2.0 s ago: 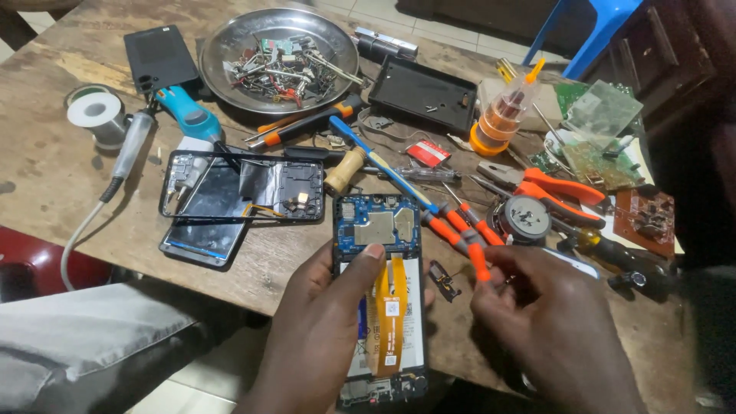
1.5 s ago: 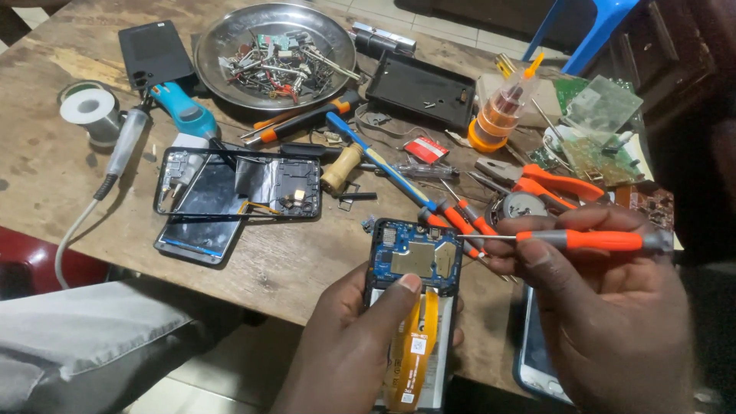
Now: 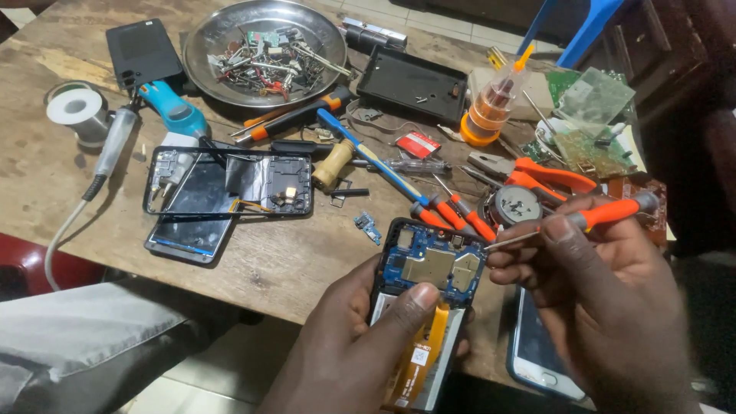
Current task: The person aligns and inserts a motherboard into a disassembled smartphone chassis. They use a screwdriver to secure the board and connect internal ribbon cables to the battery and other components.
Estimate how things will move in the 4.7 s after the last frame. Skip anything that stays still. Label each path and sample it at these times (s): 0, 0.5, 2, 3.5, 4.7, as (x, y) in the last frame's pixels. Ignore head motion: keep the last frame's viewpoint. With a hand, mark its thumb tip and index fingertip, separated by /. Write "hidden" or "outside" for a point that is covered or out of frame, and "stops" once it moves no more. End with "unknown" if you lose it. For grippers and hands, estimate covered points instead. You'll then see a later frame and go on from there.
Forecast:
blue phone motherboard: hidden (438, 265) (424, 258) (442, 273) (431, 262)
orange and grey precision screwdriver: (587, 219) (579, 217) (586, 214) (578, 215) (549, 257)
right hand: (555, 221)/(541, 221) (555, 214)/(533, 217) (550, 220)/(552, 208) (552, 215)/(535, 207) (500, 275)/(503, 211)

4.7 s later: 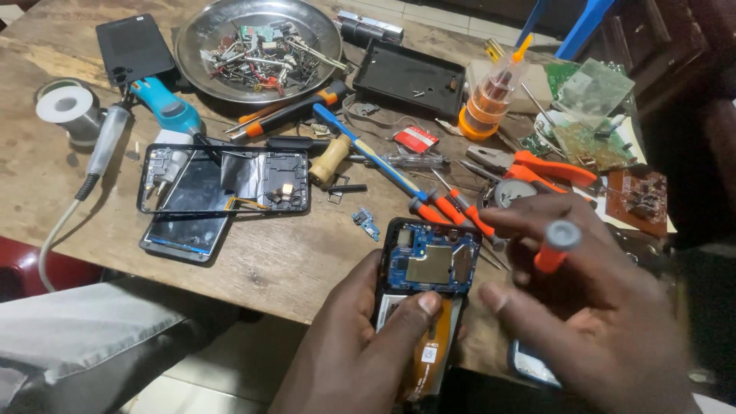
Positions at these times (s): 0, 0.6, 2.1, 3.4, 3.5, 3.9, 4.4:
open smartphone chassis with battery and orange ribbon cable: (425, 315) (419, 323) (412, 319) (397, 301) (398, 301) (420, 316) (425, 316)
blue phone motherboard: (431, 260) (428, 265) (416, 253) (390, 226) (392, 227) (423, 255) (429, 258)
orange and grey precision screwdriver: (552, 253) (507, 288) (506, 300) (506, 292) (523, 289) (543, 256) (529, 260)
left hand: (431, 291)/(447, 263) (421, 294)/(435, 271) (411, 276)/(430, 264) (407, 226)/(466, 237) (409, 229)/(466, 238) (438, 240)/(489, 239) (452, 267)/(496, 247)
right hand: (502, 272)/(505, 206) (458, 305)/(458, 228) (482, 293)/(454, 276) (490, 282)/(479, 273) (504, 285)/(493, 276) (487, 254)/(479, 246) (478, 273)/(475, 265)

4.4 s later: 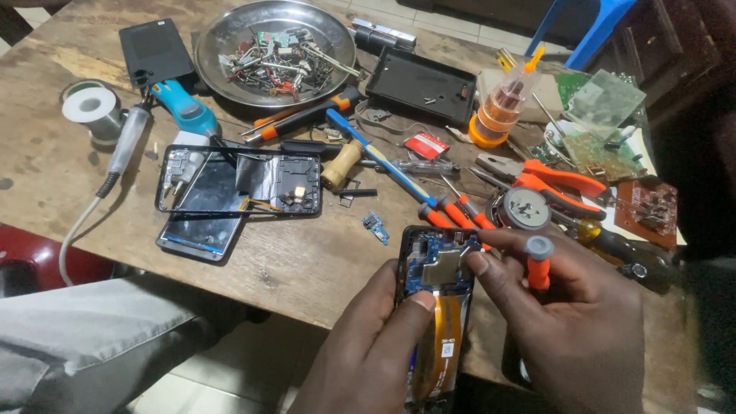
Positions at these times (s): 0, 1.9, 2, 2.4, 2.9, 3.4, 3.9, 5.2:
blue phone motherboard: (439, 262) hidden (698, 343) (527, 252) (474, 262) (460, 268) (456, 268) (446, 266)
orange and grey precision screwdriver: (538, 267) hidden (641, 246) (634, 240) (605, 255) (591, 262) (584, 263) (562, 270)
left hand: (465, 272)/(507, 253) (469, 329)/(474, 271) (472, 333)/(479, 274) (472, 347)/(483, 283) (483, 350)/(490, 275) (488, 348)/(491, 270) (475, 338)/(482, 271) (495, 264)/(507, 223)

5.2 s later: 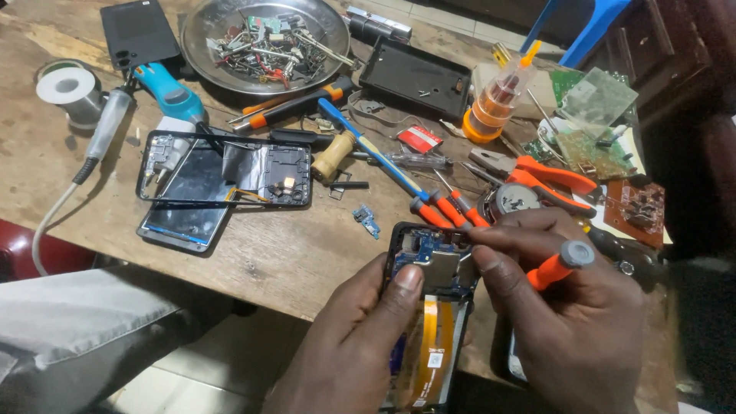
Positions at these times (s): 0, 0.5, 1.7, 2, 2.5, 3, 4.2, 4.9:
open smartphone chassis with battery and orange ribbon cable: (430, 317) (431, 321) (459, 349) (457, 352) (458, 352) (444, 357) (434, 347) (426, 338)
blue phone motherboard: (437, 262) (433, 264) (458, 302) (454, 306) (456, 307) (450, 315) (435, 296) (427, 285)
orange and grey precision screwdriver: (554, 268) (540, 265) (547, 272) (546, 279) (552, 281) (537, 289) (534, 281) (552, 269)
left hand: (488, 260)/(501, 219) (492, 252)/(508, 219) (479, 293)/(505, 272) (461, 296)/(489, 281) (445, 303)/(472, 296) (432, 284)/(468, 280) (435, 253)/(464, 276) (430, 258)/(459, 277)
right hand: (482, 253)/(479, 236) (471, 257)/(469, 241) (470, 270)/(469, 257) (459, 272)/(457, 259) (452, 284)/(451, 273) (449, 291)/(438, 277) (436, 290)/(420, 279) (444, 271)/(422, 259)

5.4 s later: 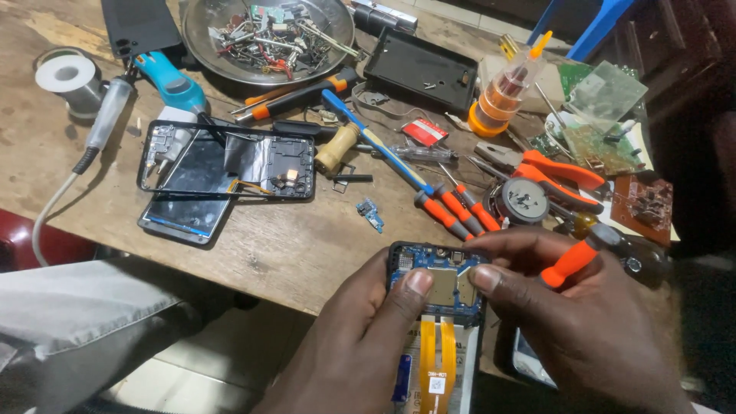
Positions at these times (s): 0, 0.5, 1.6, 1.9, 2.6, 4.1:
open smartphone chassis with battery and orange ribbon cable: (437, 331) (429, 330) (463, 367) (465, 368) (451, 354) (446, 334)
blue phone motherboard: (438, 282) (432, 285) (465, 337) (469, 345) (458, 325) (462, 278)
orange and grey precision screwdriver: (574, 259) (553, 257) (544, 284) (541, 283) (533, 279) (549, 270)
left hand: (446, 246)/(475, 269) (451, 257)/(480, 277) (463, 317)/(471, 311) (464, 314)/(470, 322) (436, 300)/(436, 284) (434, 283)/(471, 280)
right hand: (464, 264)/(437, 249) (465, 283)/(439, 267) (461, 297)/(455, 304) (461, 297)/(463, 305) (458, 294)/(445, 277) (461, 289)/(466, 253)

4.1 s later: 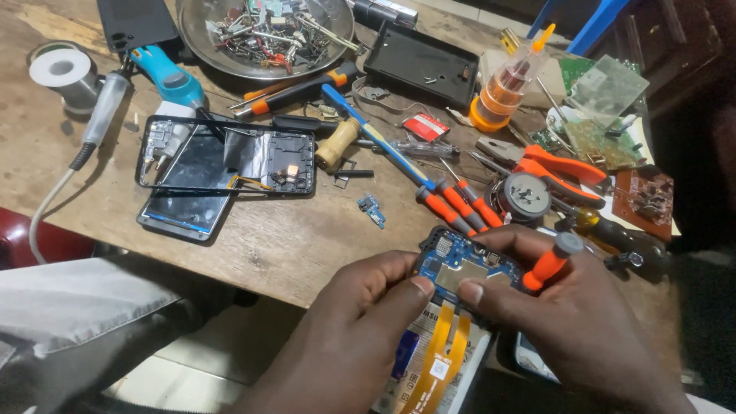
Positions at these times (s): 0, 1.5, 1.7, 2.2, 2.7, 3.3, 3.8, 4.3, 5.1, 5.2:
open smartphone chassis with battery and orange ribbon cable: (446, 328) (424, 325) (421, 323) (417, 320) (411, 311) stops
blue phone motherboard: (462, 271) (436, 271) (431, 270) (424, 265) (411, 250) (416, 250) (415, 256) (413, 249) (418, 253) (418, 253)
orange and grey precision screwdriver: (550, 263) (536, 259) (537, 257) (535, 252) (527, 257) (538, 259) (534, 260) (541, 255) (537, 259) (536, 260)
left hand: (435, 277)/(472, 273) (450, 259)/(480, 255) (456, 249)/(486, 246) (447, 249)/(474, 246) (446, 245)/(470, 240) (439, 248)/(460, 243) (438, 249)/(455, 242) (439, 240)/(454, 234) (429, 262)/(439, 251) (431, 259)/(439, 249)
right hand: (462, 283)/(467, 248) (469, 280)/(470, 251) (472, 283)/(474, 257) (468, 285)/(469, 261) (459, 279)/(461, 255) (452, 266)/(453, 245) (461, 281)/(459, 262) (463, 277)/(460, 261) (460, 271)/(456, 258) (454, 267)/(450, 254)

